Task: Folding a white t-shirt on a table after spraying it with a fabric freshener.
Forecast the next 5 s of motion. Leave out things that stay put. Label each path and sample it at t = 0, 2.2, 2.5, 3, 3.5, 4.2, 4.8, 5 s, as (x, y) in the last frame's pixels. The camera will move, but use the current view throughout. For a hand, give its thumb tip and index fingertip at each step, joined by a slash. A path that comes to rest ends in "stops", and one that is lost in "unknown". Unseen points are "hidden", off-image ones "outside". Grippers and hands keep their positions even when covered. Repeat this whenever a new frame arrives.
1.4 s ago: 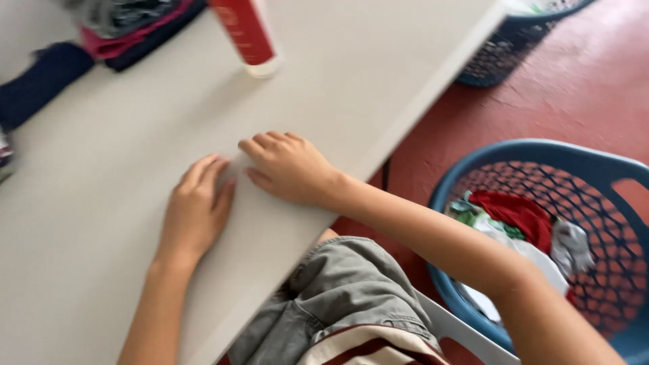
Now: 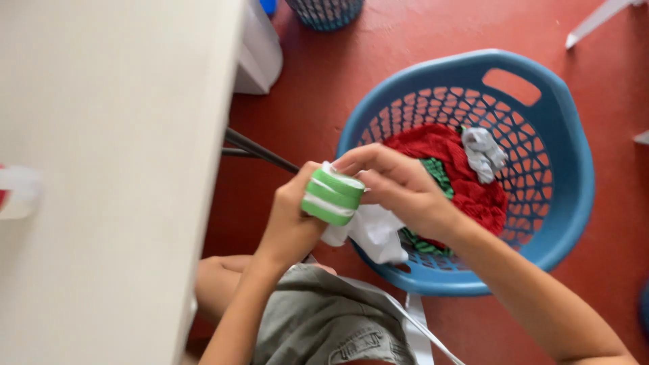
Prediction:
white t-shirt with green print: (355, 215) outside outside outside outside outside outside outside
left hand: (340, 211)/(337, 187) outside outside outside outside outside outside outside
right hand: (359, 179)/(339, 160) outside outside outside outside outside outside outside

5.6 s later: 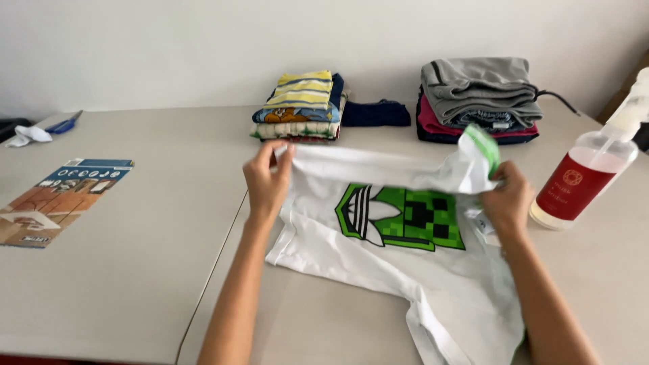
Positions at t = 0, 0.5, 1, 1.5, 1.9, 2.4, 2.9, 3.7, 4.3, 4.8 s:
white t-shirt with green print: (406, 228) (400, 238) (399, 235) (396, 232) (394, 228) (399, 229) (402, 230) (388, 197) (381, 123) (381, 123)
folded yellow striped shirt: (301, 90) (301, 90) (301, 90) (301, 90) (301, 90) (301, 90) (301, 90) (301, 90) (310, 81) (336, 92)
left hand: (291, 150)/(289, 151) (282, 177)/(278, 176) (274, 168)/(280, 168) (275, 170)/(265, 150) (271, 162)/(264, 137) (276, 173)/(269, 138) (280, 172)/(275, 154) (295, 120)/(301, 109) (289, 83)/(297, 74) (329, 70)/(330, 72)
right hand: (484, 189)/(490, 181) (479, 195)/(482, 182) (494, 191)/(495, 188) (505, 192)/(505, 191) (487, 174)/(521, 168) (484, 172)/(501, 172) (482, 185)/(500, 167) (384, 170)/(387, 163) (316, 126)/(305, 123) (331, 85)/(317, 93)

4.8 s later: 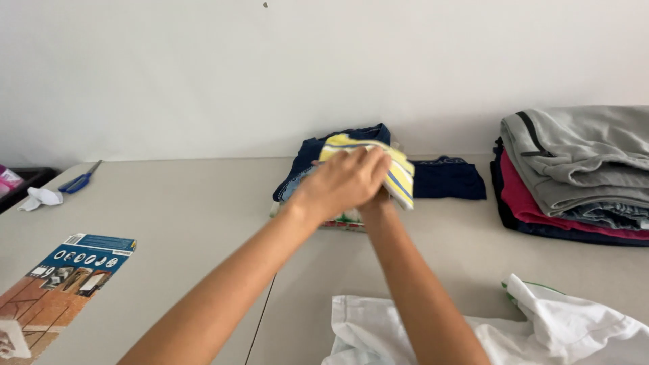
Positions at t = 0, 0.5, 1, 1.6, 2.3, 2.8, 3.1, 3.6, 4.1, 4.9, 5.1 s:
white t-shirt with green print: (497, 337) (497, 337) (497, 337) (497, 337) outside outside outside hidden hidden outside outside
folded yellow striped shirt: (380, 164) (452, 176) (444, 201) (444, 198) (460, 227) stops
left hand: (379, 165)/(379, 163) (433, 208)/(458, 192) (432, 238)/(455, 226) (429, 225)/(437, 226) outside/(418, 318) (330, 331)/(341, 311) outside/(294, 353) unknown
right hand: (374, 157)/(354, 161) (482, 154)/(463, 164) (449, 171)/(452, 148) (469, 234)/(501, 211) (542, 355)/(536, 277) outside outside unknown

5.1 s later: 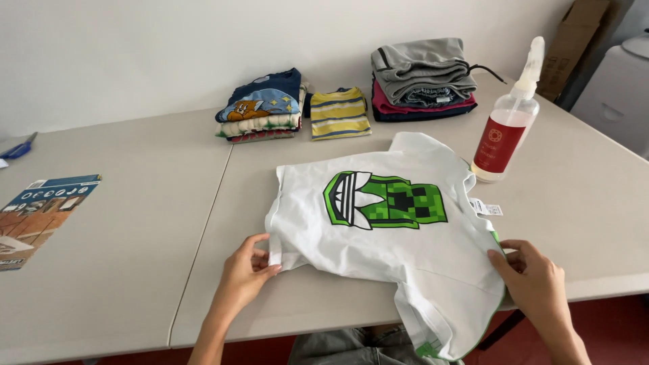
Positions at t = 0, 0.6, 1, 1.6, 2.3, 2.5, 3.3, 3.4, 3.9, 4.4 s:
white t-shirt with green print: (387, 213) (386, 227) (387, 223) (379, 207) (377, 202) (374, 200) (374, 211) stops
left hand: (279, 268)/(270, 238) (247, 213)/(250, 207) (275, 175)/(281, 172) (260, 237)/(255, 235) (245, 203)/(252, 210) (269, 225)/(245, 213) (250, 263)/(261, 252) (237, 261)/(243, 251) (262, 269)/(247, 277) (238, 261)/(236, 255)
right hand: (492, 255)/(498, 250) (466, 181)/(481, 183) (449, 162)/(452, 161) (400, 223)/(402, 223) (420, 261)/(404, 241) (419, 251)/(416, 223) stops

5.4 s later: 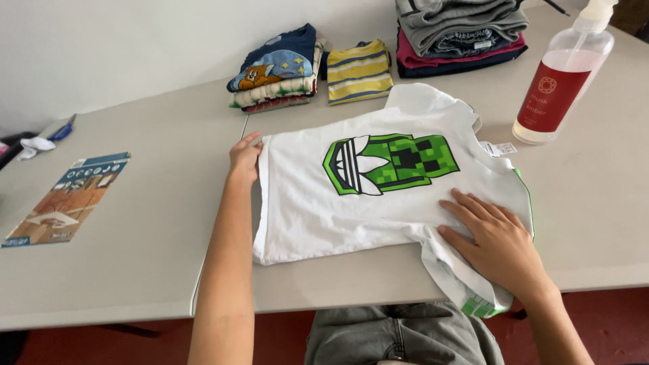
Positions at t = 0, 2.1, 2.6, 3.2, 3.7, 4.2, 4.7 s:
white t-shirt with green print: (390, 182) (405, 180) (405, 180) (399, 175) (389, 181) (399, 179) (405, 179)
spray bottle with red label: (556, 88) outside (542, 301) (497, 290) (504, 257) (556, 239) (584, 205)
left hand: (262, 148)/(259, 133) (292, 178)/(291, 167) (264, 174)/(272, 167) (276, 189)/(272, 183) (279, 190)/(274, 184) (275, 189)/(272, 183) (275, 187)/(270, 182)
right hand: (443, 230)/(441, 202) (602, 266)/(581, 253) (511, 284)/(497, 278) (430, 256)/(423, 235) (436, 215)/(438, 213) (475, 186)/(480, 186) (505, 152)/(517, 153)

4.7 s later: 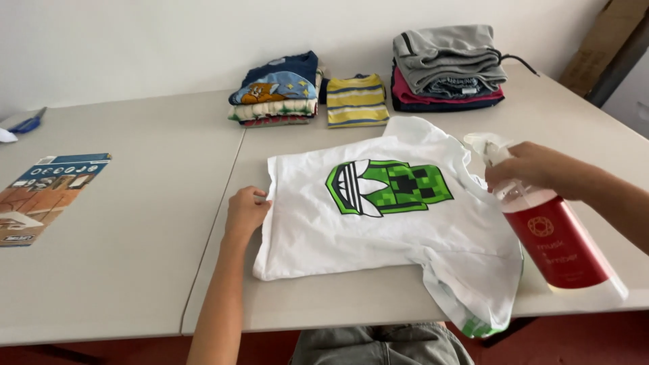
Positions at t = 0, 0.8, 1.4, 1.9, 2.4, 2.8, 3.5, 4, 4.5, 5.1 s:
white t-shirt with green print: (393, 205) (375, 211) (370, 212) (371, 220) (385, 209) stops
spray bottle with red label: (548, 235) (551, 197) (539, 207) (537, 222) (605, 286) (607, 330) (591, 362) (531, 356) (601, 359) (632, 316)
left hand: (267, 202)/(262, 198) (415, 131)/(393, 139) (401, 121)/(402, 124) (383, 122)/(385, 115) (378, 179)/(380, 167) (430, 295)/(433, 271) (322, 267)/(326, 252) (278, 252)/(275, 237) (253, 250)/(239, 230) (427, 310)/(434, 288)
right hand: (483, 187)/(493, 189) (494, 159)/(502, 147) (485, 169)/(487, 169) (483, 176)/(490, 174) (546, 247)/(548, 249) (551, 290)/(542, 286) (529, 319)/(543, 315) (480, 334)/(473, 326) (549, 332)/(544, 323) (546, 258)/(559, 259)

